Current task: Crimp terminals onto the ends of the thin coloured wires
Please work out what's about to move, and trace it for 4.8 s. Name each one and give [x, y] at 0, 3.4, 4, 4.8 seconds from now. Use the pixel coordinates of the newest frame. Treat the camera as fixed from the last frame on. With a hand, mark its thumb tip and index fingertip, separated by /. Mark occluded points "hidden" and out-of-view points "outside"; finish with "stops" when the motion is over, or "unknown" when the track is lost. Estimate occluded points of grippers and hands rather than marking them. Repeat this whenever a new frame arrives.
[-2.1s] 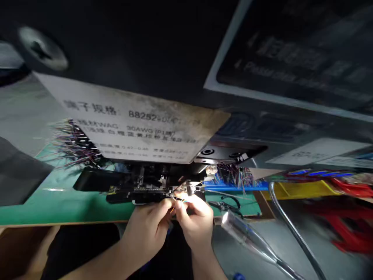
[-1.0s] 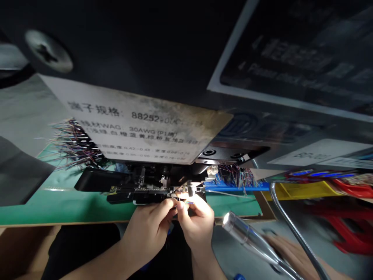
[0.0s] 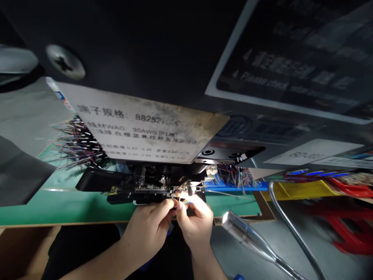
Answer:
thin coloured wire harness: hidden [64, 211] [128, 276] [126, 279]
left hand: [170, 209]/[178, 210] [58, 223]/[66, 209] outside [129, 271]/[136, 262]
right hand: [179, 201]/[175, 197] outside/[146, 273] outside/[127, 279] [130, 259]/[135, 253]

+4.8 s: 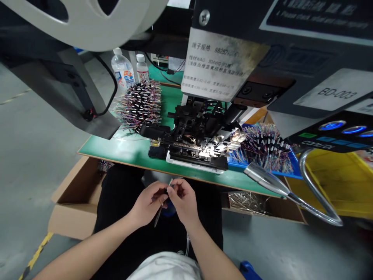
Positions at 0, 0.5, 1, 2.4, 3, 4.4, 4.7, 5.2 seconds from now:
thin coloured wire harness: [165, 198] [165, 199] [178, 205] [205, 162] stops
left hand: [167, 194]/[171, 192] [170, 195]/[172, 194] [196, 201]/[191, 201] [205, 165]/[213, 164] [206, 166]/[212, 167] [203, 166]/[209, 167] [204, 165]/[210, 163] [203, 166]/[206, 169]
right hand: [168, 188]/[171, 187] [173, 190]/[173, 192] [187, 193]/[193, 196] [207, 158]/[205, 158] stops

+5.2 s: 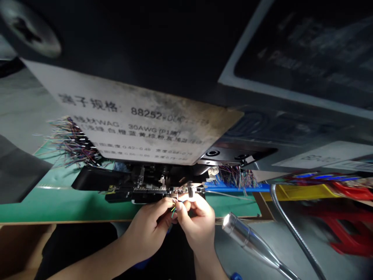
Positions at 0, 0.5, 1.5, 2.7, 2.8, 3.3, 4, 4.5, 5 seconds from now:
left hand: [174, 212]/[178, 216] [173, 212]/[183, 209] [171, 213]/[184, 209] [170, 214]/[179, 214] [170, 215]/[179, 219] [177, 216]/[181, 220] [172, 213]/[178, 215] stops
right hand: [178, 201]/[176, 202] [178, 203]/[175, 201] [181, 202]/[175, 204] [178, 203]/[174, 199] [178, 204]/[175, 204] [180, 205]/[183, 213] [178, 202]/[178, 200] stops

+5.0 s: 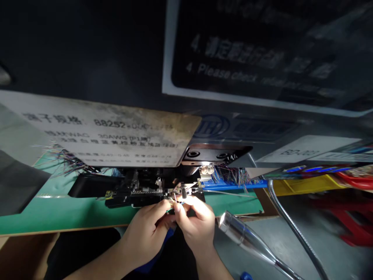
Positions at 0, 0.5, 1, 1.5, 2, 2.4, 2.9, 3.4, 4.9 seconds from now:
left hand: [171, 214]/[175, 218] [170, 214]/[176, 216] [169, 214]/[178, 215] [170, 213]/[179, 204] [171, 215]/[182, 209] [168, 215]/[178, 213] [169, 212]/[180, 207] [169, 215]/[179, 212] [170, 215]/[177, 216]
right hand: [177, 202]/[174, 200] [177, 203]/[175, 203] [179, 203]/[176, 204] [177, 202]/[174, 201] [178, 206]/[173, 209] [176, 206]/[173, 201] [176, 204]/[176, 199] [177, 210]/[168, 208] [178, 210]/[173, 201]

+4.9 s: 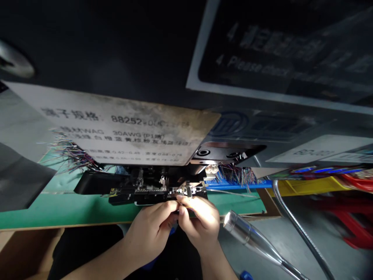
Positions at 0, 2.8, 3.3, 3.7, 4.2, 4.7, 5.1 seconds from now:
thin coloured wire harness: hidden hidden hidden [47, 224] outside outside outside
small bunch of wire harnesses: hidden [89, 175] [78, 189] stops
left hand: [173, 213]/[180, 215] [81, 180]/[92, 178] [55, 206]/[73, 193] [42, 234]/[52, 224] outside/[115, 257] outside/[124, 241] outside/[127, 253]

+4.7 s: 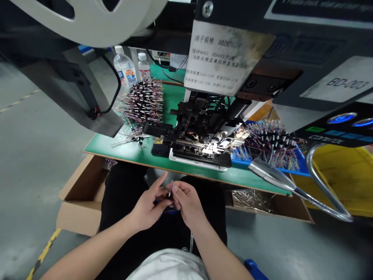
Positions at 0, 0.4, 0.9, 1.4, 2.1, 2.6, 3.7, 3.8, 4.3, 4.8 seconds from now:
thin coloured wire harness: [170, 195] [167, 198] [168, 195] [167, 196] [168, 196] [172, 190] [176, 194] [175, 193] [173, 190] [175, 186]
left hand: [169, 200]/[166, 173] [168, 203]/[169, 178] [170, 198]/[175, 190] [167, 200]/[172, 187] [171, 201]/[176, 192] [172, 197]/[176, 191] [171, 199]/[179, 193] [171, 198]/[179, 192] [168, 195]/[175, 187] [166, 195]/[172, 183]
right hand: [172, 184]/[168, 189] [172, 184]/[173, 193] [174, 187]/[172, 187] [173, 191]/[171, 190] [170, 190]/[172, 194] [180, 184]/[181, 182] [185, 192]/[183, 194] [185, 193]/[183, 195] [179, 191]/[179, 190] [174, 188]/[174, 190]

